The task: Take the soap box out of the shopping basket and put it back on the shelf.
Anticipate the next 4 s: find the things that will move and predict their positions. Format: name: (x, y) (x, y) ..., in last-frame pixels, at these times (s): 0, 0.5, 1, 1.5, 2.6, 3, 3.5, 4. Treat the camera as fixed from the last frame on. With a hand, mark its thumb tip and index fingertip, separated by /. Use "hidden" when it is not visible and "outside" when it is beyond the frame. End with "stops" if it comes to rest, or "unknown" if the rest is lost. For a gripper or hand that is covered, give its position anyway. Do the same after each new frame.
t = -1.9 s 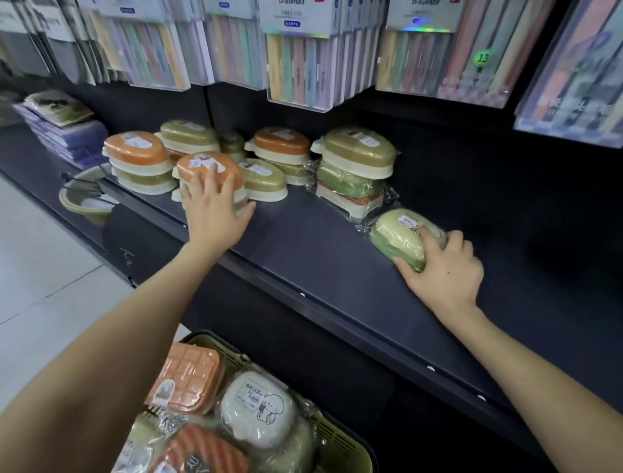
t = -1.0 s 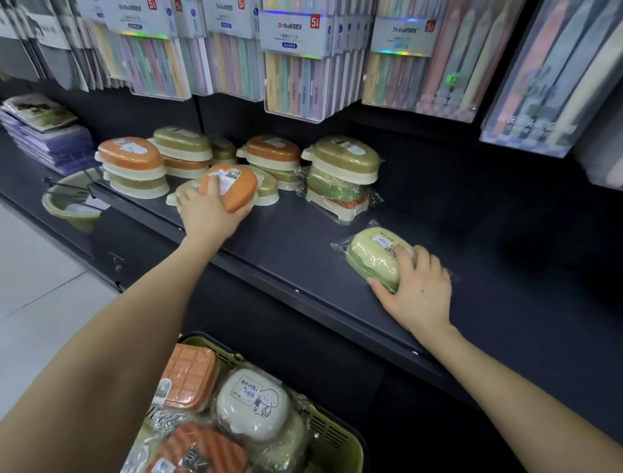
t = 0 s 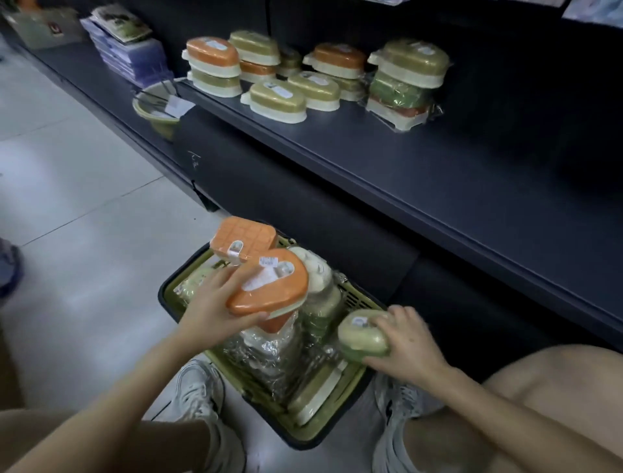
orange carrot-shaped soap box: (271, 284) (275, 321) (325, 360) (313, 369) hidden hidden hidden hidden
light green wrapped soap box: (363, 334) (343, 340) (349, 331) (355, 323) stops
olive carrot-shaped soap box: (413, 61) (413, 61) (413, 61) (413, 61) (413, 61) (402, 56) (471, 96) (491, 119)
green wrapped soap box: (399, 94) (399, 94) (399, 94) (399, 94) (399, 94) (390, 85) (445, 130) (463, 148)
orange striped wrapped soap box: (397, 115) (397, 115) (397, 115) (397, 115) (397, 115) (397, 115) (398, 100) (404, 123)
left hand: (268, 310)/(260, 265) (271, 349)/(266, 301) (315, 385)/(324, 336) (275, 321)/(265, 295) (345, 116)/(344, 94) (369, 95)/(361, 68) (397, 117)/(385, 82) (411, 139)/(404, 115)
right hand: (359, 352)/(368, 321) (329, 315)/(333, 290) (336, 394)/(316, 328) (319, 389)/(317, 350) (393, 96)/(457, 53) (390, 91)/(431, 50) (449, 135)/(505, 96) (467, 152)/(525, 122)

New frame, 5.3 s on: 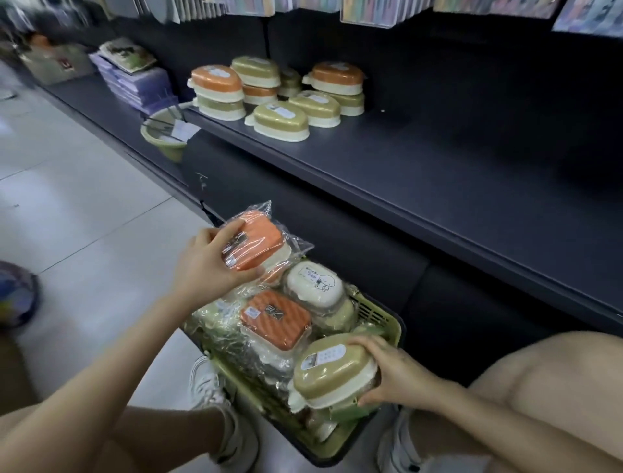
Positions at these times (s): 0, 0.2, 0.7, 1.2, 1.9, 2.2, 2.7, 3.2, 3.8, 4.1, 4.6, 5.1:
olive carrot-shaped soap box: (331, 369) (314, 374) (312, 369) (316, 373) (318, 365) (318, 367) (318, 366) (320, 355) stops
green wrapped soap box: (349, 410) (335, 412) (334, 407) (346, 384) stops
orange striped wrapped soap box: (255, 244) (257, 256) (271, 266) (367, 302) (386, 313) (372, 319) (371, 318) (390, 305) stops
orange carrot-shaped soap box: (216, 82) (216, 82) (216, 82) (216, 82) (216, 82) (216, 82) (216, 82) (216, 82) (216, 82) (216, 82) (221, 82) (226, 116)
olive carrot-shaped soap box: (279, 119) (279, 119) (279, 119) (279, 119) (279, 119) (279, 119) (279, 119) (279, 119) (279, 119) (277, 121) (283, 123) (312, 141)
left hand: (266, 268)/(243, 220) (268, 283)/(248, 233) (283, 294)/(264, 243) (376, 330)/(360, 277) (332, 349)/(309, 302) (332, 348)/(307, 308) (332, 346)/(310, 309) (275, 199)/(267, 190) (236, 123)/(217, 112) (232, 103)/(207, 84) (238, 86)/(213, 67) (234, 127)/(215, 92)
right hand: (356, 407)/(342, 343) (340, 401)/(320, 340) (325, 385)/(311, 339) (366, 301)/(378, 264) (386, 305)/(381, 268) (364, 308)/(360, 273) (360, 299)/(367, 266) (316, 152)/(321, 144) (273, 134)/(291, 101) (274, 132)/(290, 108) (276, 130)/(290, 105) (294, 152)/(315, 126)

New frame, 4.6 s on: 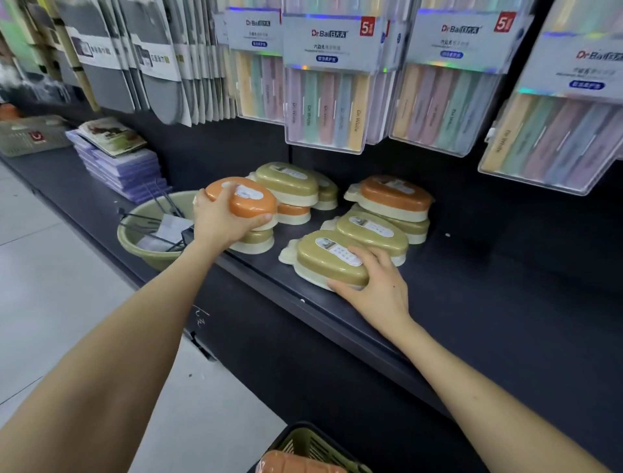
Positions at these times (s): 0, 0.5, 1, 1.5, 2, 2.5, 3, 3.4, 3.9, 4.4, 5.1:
orange carrot-shaped soap box: (243, 200) (258, 268) outside outside outside outside stops
olive carrot-shaped soap box: (331, 259) (396, 311) outside outside outside outside stops
olive carrot-shaped soap box: (252, 238) (252, 238) (252, 238) (252, 238) (252, 238) (252, 238) (243, 226) (276, 273) (306, 326) outside outside
olive carrot-shaped soap box: (371, 235) (371, 235) (371, 235) (371, 235) (371, 235) (371, 235) (363, 235) (385, 279) (427, 329) outside outside
left hand: (270, 212)/(234, 183) (287, 310)/(251, 243) outside outside outside (291, 310)/(279, 288) (279, 240)/(265, 206) (288, 293)/(293, 246) (315, 365)/(317, 285) outside outside
right hand: (330, 279)/(348, 242) (396, 359)/(425, 311) outside outside outside (394, 300)/(417, 263) (356, 253)/(376, 221) (374, 300)/(406, 273) (421, 369)/(452, 320) outside outside

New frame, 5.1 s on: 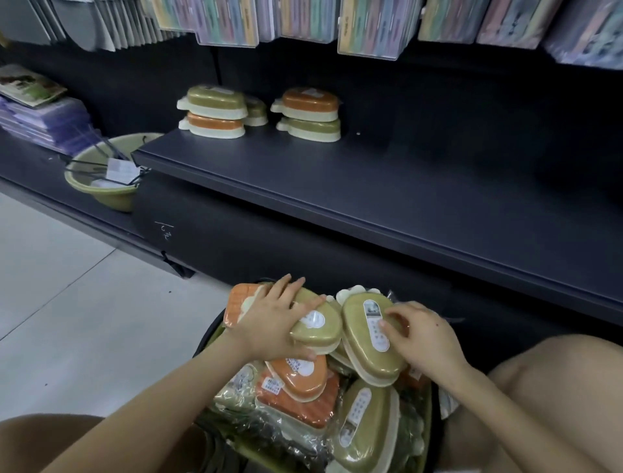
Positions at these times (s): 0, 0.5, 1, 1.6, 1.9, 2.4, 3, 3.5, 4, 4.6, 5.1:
olive carrot-shaped soap box: (311, 321) (295, 313) (295, 313) (295, 313) (295, 313) (295, 313) (295, 313) (295, 313) (295, 313) (295, 313) hidden
olive carrot-shaped soap box: (371, 334) (359, 303) (359, 303) (359, 303) (359, 303) (359, 303) (359, 303) (359, 303) (359, 303) (359, 303) hidden
olive carrot-shaped soap box: (215, 101) (215, 101) (215, 101) (226, 100) (226, 99) (232, 103) (240, 106) (243, 107) (238, 110) (98, 184) (102, 294)
orange carrot-shaped soap box: (214, 125) (214, 125) (214, 125) (231, 128) (234, 128) (243, 133) (252, 141) (257, 142) (253, 147) (243, 137) (243, 137)
orange carrot-shaped soap box: (309, 103) (309, 103) (307, 104) (311, 111) (314, 116) (314, 116) (316, 116) (316, 117) (321, 122) (200, 167) (149, 253)
olive carrot-shaped soap box: (311, 129) (311, 129) (304, 128) (310, 139) (313, 143) (312, 144) (313, 145) (314, 146) (316, 150) (208, 205) (157, 275)
left hand: (319, 357)/(324, 291) (263, 189)/(253, 172) (218, 126)/(181, 97) (229, 130)/(200, 103) (226, 124)/(185, 90) (234, 132)/(209, 95) (238, 134)/(216, 103) (246, 142)/(217, 102) (241, 141)/(213, 105) (106, 220)/(63, 186) (114, 315)/(81, 301)
right hand: (378, 318)/(380, 311) (326, 168)/(345, 143) (305, 128)/(340, 97) (309, 138)/(340, 110) (305, 148)/(341, 106) (308, 150)/(332, 111) (308, 151)/(332, 113) (307, 153)/(333, 114) (310, 154)/(335, 116) (212, 219)/(220, 151) (155, 279)/(156, 237)

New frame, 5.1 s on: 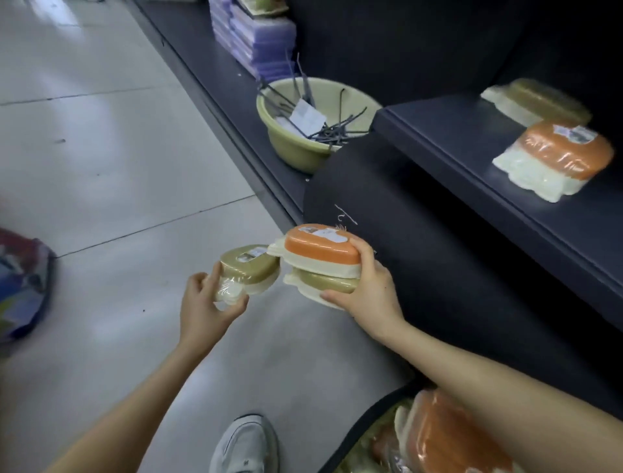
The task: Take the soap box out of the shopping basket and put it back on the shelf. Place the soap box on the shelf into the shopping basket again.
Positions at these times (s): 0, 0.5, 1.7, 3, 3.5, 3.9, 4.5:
olive carrot-shaped soap box: (246, 269) (227, 305) (235, 325) stops
orange carrot-shaped soap box: (559, 157) (559, 157) (559, 157) (517, 127) (518, 98) (326, 168) (236, 302)
orange carrot-shaped soap box: (320, 249) (302, 282) (301, 300) stops
olive carrot-shaped soap box: (319, 286) (292, 309) (304, 334) stops
olive carrot-shaped soap box: (540, 103) (540, 103) (540, 103) (549, 104) (600, 127) (543, 166) (305, 272)
left hand: (244, 298)/(221, 262) (231, 337)/(204, 307) (274, 259)/(267, 256) (545, 151)/(509, 110) (541, 127)/(506, 86) (342, 195)/(309, 155) (251, 322)/(233, 297)
right hand: (318, 294)/(346, 238) (287, 311)/(320, 279) (327, 254)/(332, 259) (558, 112)/(596, 85) (604, 143)/outside (571, 215)/(592, 169) (305, 286)/(321, 267)

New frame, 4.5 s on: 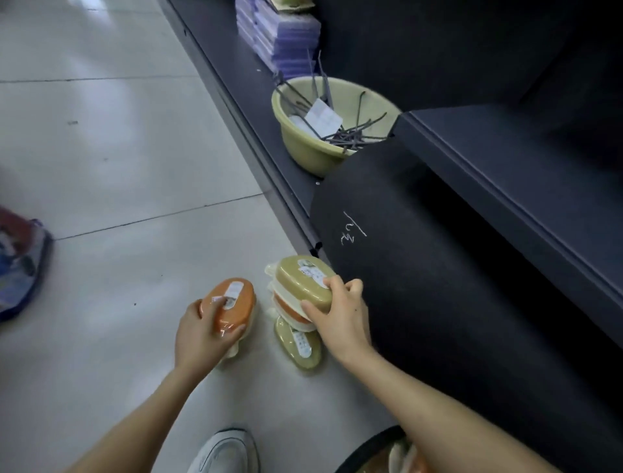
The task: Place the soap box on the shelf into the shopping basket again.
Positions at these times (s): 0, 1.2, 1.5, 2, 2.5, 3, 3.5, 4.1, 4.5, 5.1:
orange carrot-shaped soap box: (290, 310) (290, 310) (290, 310) (290, 310) (290, 310) (290, 310) (290, 310) (290, 310) (290, 310) (292, 296)
olive carrot-shaped soap box: (305, 282) (307, 302) (304, 295) (327, 217) (613, 187) (581, 158) (582, 125) (599, 125) (599, 125) hidden
left hand: (243, 329)/(227, 300) (302, 277)/(289, 263) (290, 283)/(288, 269) (304, 193)/(295, 168) (539, 137)/(491, 124) (501, 140)/(470, 122) (511, 150)/(492, 126) (430, 147)/(426, 132) (240, 286)/(220, 275) (262, 319)/(231, 286)
right hand: (303, 298)/(323, 278) (315, 312)/(335, 287) (289, 315)/(318, 282) (319, 252)/(348, 205) (619, 219)/outside (577, 181)/(610, 143) (580, 139)/(609, 112) (576, 184)/(568, 167) (317, 276)/(317, 260) (283, 307)/(306, 273)

